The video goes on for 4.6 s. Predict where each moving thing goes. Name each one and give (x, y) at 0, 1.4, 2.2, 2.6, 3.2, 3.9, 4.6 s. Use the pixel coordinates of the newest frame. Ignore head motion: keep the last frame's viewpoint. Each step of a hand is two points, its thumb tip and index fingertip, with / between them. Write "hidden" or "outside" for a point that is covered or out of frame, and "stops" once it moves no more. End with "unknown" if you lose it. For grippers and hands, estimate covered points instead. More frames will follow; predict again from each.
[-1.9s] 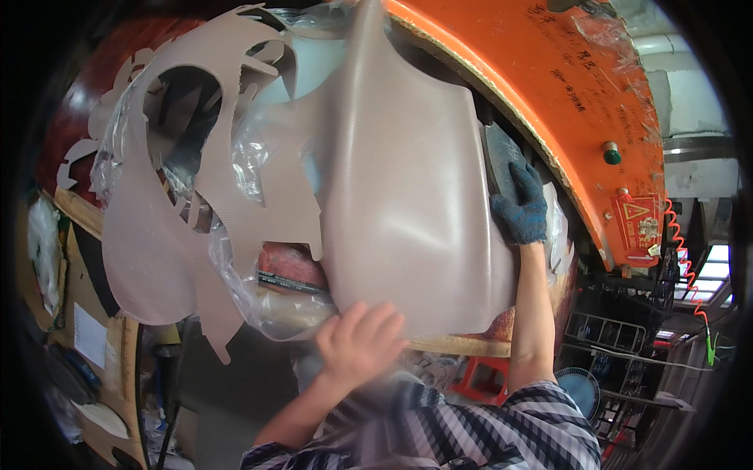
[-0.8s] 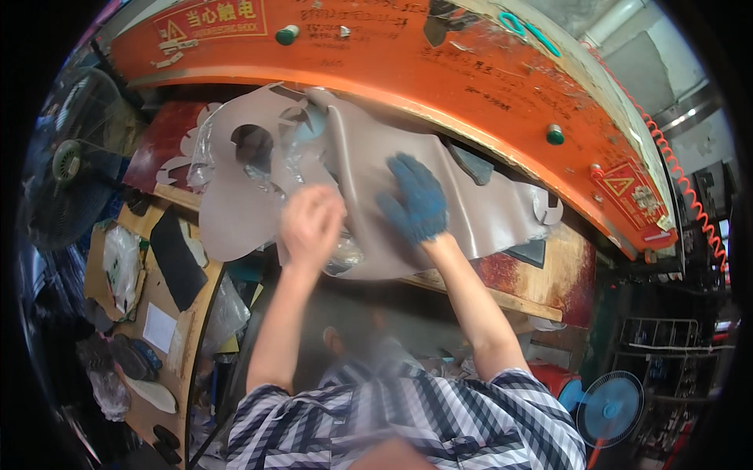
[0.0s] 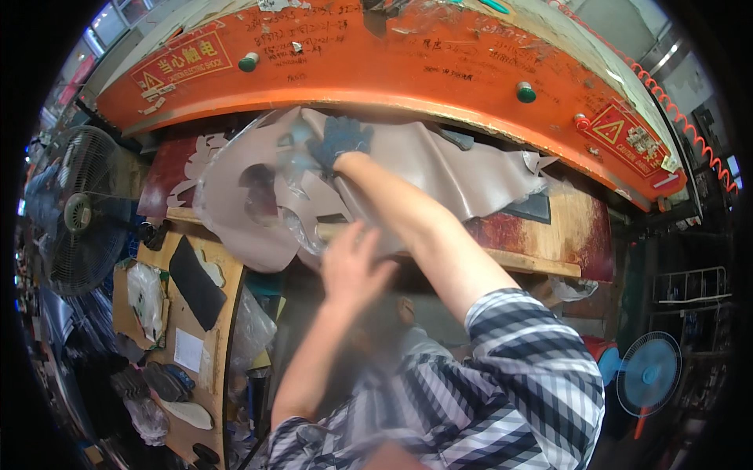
pinkish-beige leather sheet: (365, 176) (373, 154) (381, 183) (370, 210) (369, 235) (381, 257) (381, 257)
metal cutting die: (459, 140) (459, 140) (459, 140) (459, 140) (429, 167) (478, 173) (499, 176)
red wooden sliding press table with cutting board: (376, 206) (426, 173) (396, 198) (375, 228) (371, 246) (382, 246) (382, 246)
left hand: (383, 256)/(366, 224) (400, 188)/(389, 155) (370, 250)/(378, 217) (379, 310)/(375, 287) (381, 342)/(370, 318) (480, 247)/(467, 228) (392, 187)/(395, 199)
right hand: (317, 144)/(334, 120) (485, 205)/(503, 186) (498, 260)/(500, 241) (468, 211)/(488, 184) (426, 185)/(445, 145) (488, 166)/(462, 152) (485, 167)/(466, 158)

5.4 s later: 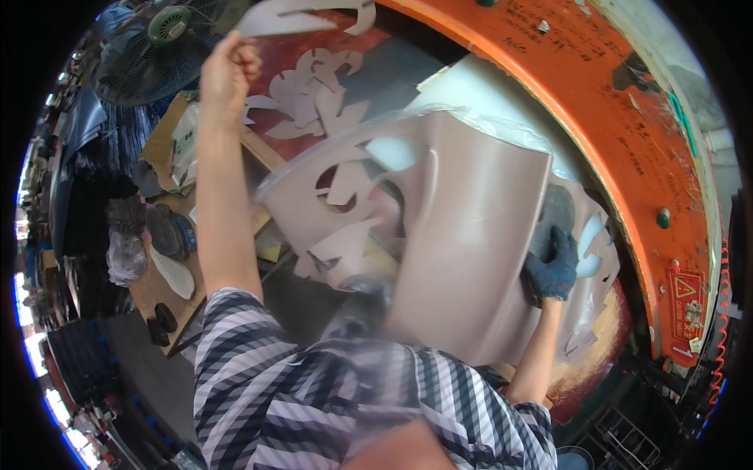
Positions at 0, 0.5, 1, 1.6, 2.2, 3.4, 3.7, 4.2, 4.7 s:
pinkish-beige leather sheet: (447, 235) (447, 235) (458, 237) (445, 233) (452, 239) (438, 250) (443, 247) (468, 243) (470, 230)
metal cutting die: (551, 235) (555, 239) (546, 231) (579, 295) (514, 215) (491, 213) stops
cut-out leather piece: (300, 18) (293, 105) (315, 95) stops
left hand: (237, 39)/(254, 46) (308, 107)/(311, 122) (404, 152)/(394, 125) (445, 133)/(432, 114) (444, 120)/(439, 112) (344, 276)/(375, 268) (295, 283)/(304, 252) (386, 150)/(392, 157) (431, 292)/(423, 248)
right hand: (531, 252)/(559, 227) (535, 260)/(565, 224) (547, 261)/(568, 231) (600, 323)/(595, 291) (524, 249)/(542, 208) (529, 152)/(539, 148) (546, 154)/(553, 162) (583, 202)/(592, 188) (527, 299)/(535, 296)

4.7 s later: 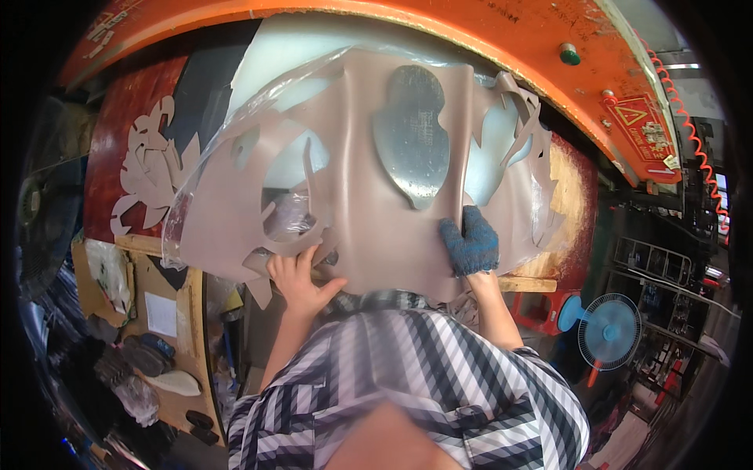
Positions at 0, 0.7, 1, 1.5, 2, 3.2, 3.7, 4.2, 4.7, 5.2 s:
pinkish-beige leather sheet: (359, 182) (348, 168) (366, 166) (392, 172) (365, 152) (354, 80) stops
metal cutting die: (412, 135) (412, 135) (412, 135) (412, 135) (412, 135) (412, 135) (412, 135) (412, 135) (412, 135) (374, 112)
red wooden sliding press table with cutting board: (347, 182) (347, 182) (347, 182) (347, 182) (347, 182) (349, 121) (365, 109) (375, 107) (345, 147) (334, 183)
left hand: (346, 276)/(314, 242) (357, 251)/(345, 203) (318, 215)/(330, 188) (282, 194)/(297, 169) (272, 137)/(291, 100) (369, 158)/(360, 145) (379, 137)/(368, 121) (376, 146)/(363, 126) (358, 212)/(351, 207) (360, 278)/(354, 275)
right hand: (448, 221)/(457, 210) (457, 157)/(466, 163) (526, 188)/(541, 188) (567, 183)/(577, 193) (539, 172)/(541, 177) (569, 55)/(555, 56) (416, 227)/(415, 225) (411, 234)/(407, 236) (400, 138)/(418, 118) (349, 114)/(373, 75)

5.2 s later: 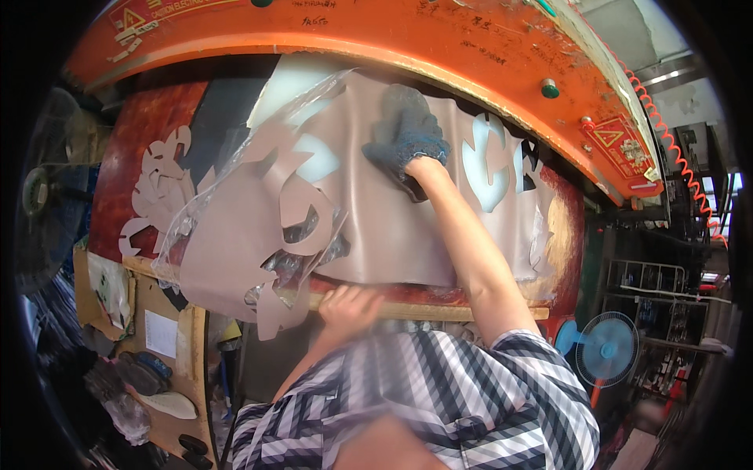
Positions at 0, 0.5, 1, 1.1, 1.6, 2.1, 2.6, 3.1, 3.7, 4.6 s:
pinkish-beige leather sheet: (359, 200) (359, 200) (384, 203) (372, 209) (365, 209) (379, 202) (387, 237) (350, 235) (355, 241) (353, 233)
metal cutting die: (404, 135) (406, 145) (404, 148) (402, 146) (408, 144) (408, 144) (408, 144) (390, 192) (425, 178) (433, 179)
left hand: (377, 296)/(372, 292) (402, 309)/(414, 282) (390, 223)/(381, 184) (384, 225)/(374, 187) (373, 209)/(352, 181) (401, 206)/(402, 210) (417, 279)/(402, 278) (364, 288)/(344, 268) (355, 243)/(328, 227) (346, 194)/(349, 193)
right hand: (377, 139)/(398, 107) (426, 115)/(445, 99) (384, 109)/(413, 99) (379, 107)/(409, 96) (445, 125)/(456, 119) (448, 246)/(459, 247) (482, 221)/(479, 204) (357, 164)/(393, 125) (415, 134)/(415, 114) (438, 127)/(416, 118)

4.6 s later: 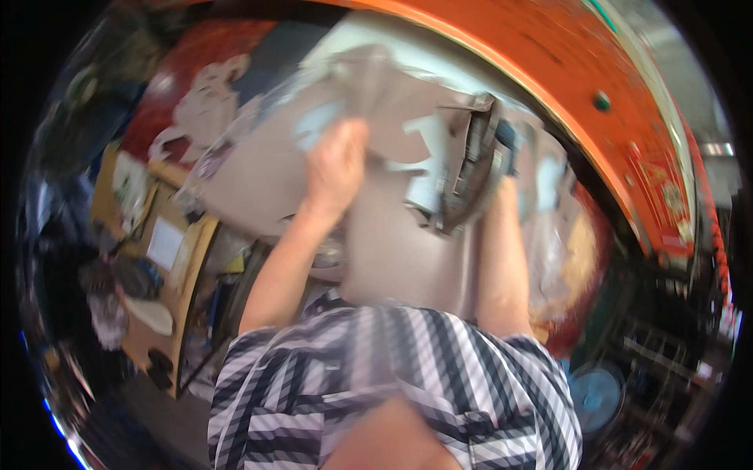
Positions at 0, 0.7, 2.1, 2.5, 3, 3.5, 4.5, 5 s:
pinkish-beige leather sheet: (382, 194) (382, 194) (422, 197) (399, 184) (387, 184) (382, 179) (434, 187) (448, 193)
metal cutting die: (471, 162) (471, 155) (560, 311) (553, 307) (570, 305) stops
cut-out leather piece: (386, 129) (200, 95) (202, 113) stops
left hand: (378, 140)/(381, 142) (160, 126)/(174, 125) (345, 159)/(333, 155) (321, 134)/(306, 124) (350, 163)/(331, 148) (373, 180)/(376, 175) (367, 159)/(369, 145) (369, 97)/(353, 89)
right hand: (486, 112)/(467, 99) (489, 132)/(471, 122) (596, 295)/(591, 295) (580, 277)/(589, 288) (547, 224)/(551, 218) (551, 271)/(529, 263) (588, 239)/(577, 229) (569, 241)/(566, 237)

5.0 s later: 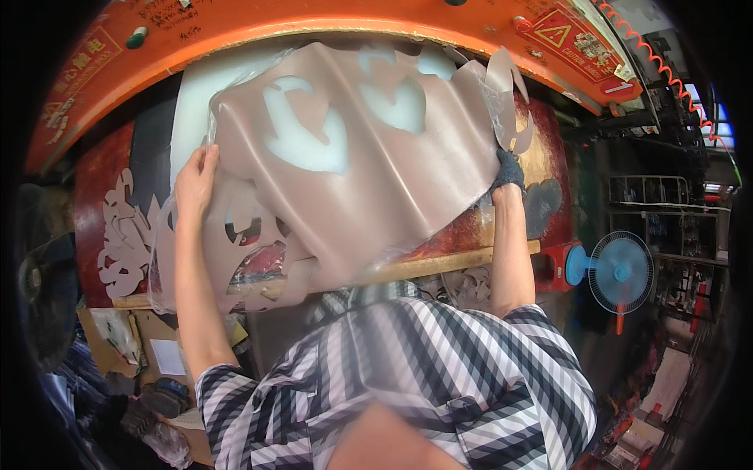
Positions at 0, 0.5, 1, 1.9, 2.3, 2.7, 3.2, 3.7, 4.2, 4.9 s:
pinkish-beige leather sheet: (347, 176) (344, 174) (319, 186) (317, 182) (303, 183) (300, 182) (297, 181) (287, 180) stops
metal cutting die: (541, 206) (541, 206) (541, 206) (541, 206) (541, 206) (541, 206) (541, 206) (537, 209) (540, 218) (343, 91)
left hand: (217, 149)/(207, 148) (171, 187)/(161, 176) (131, 325)/(128, 317) (202, 139)/(187, 130) (174, 137)/(172, 136) (183, 132)/(184, 129) (177, 143)/(177, 142) (272, 165)/(265, 141) (293, 166)/(291, 157) (301, 159)/(299, 151)
right hand: (499, 148)/(495, 144) (518, 151)/(510, 138) (461, 123)/(455, 119) (438, 97)/(451, 97) (403, 53)/(413, 59) (401, 72)/(408, 78) (434, 126)/(441, 120) (523, 195)/(547, 189) (543, 187)/(547, 185) (318, 116)/(339, 68)

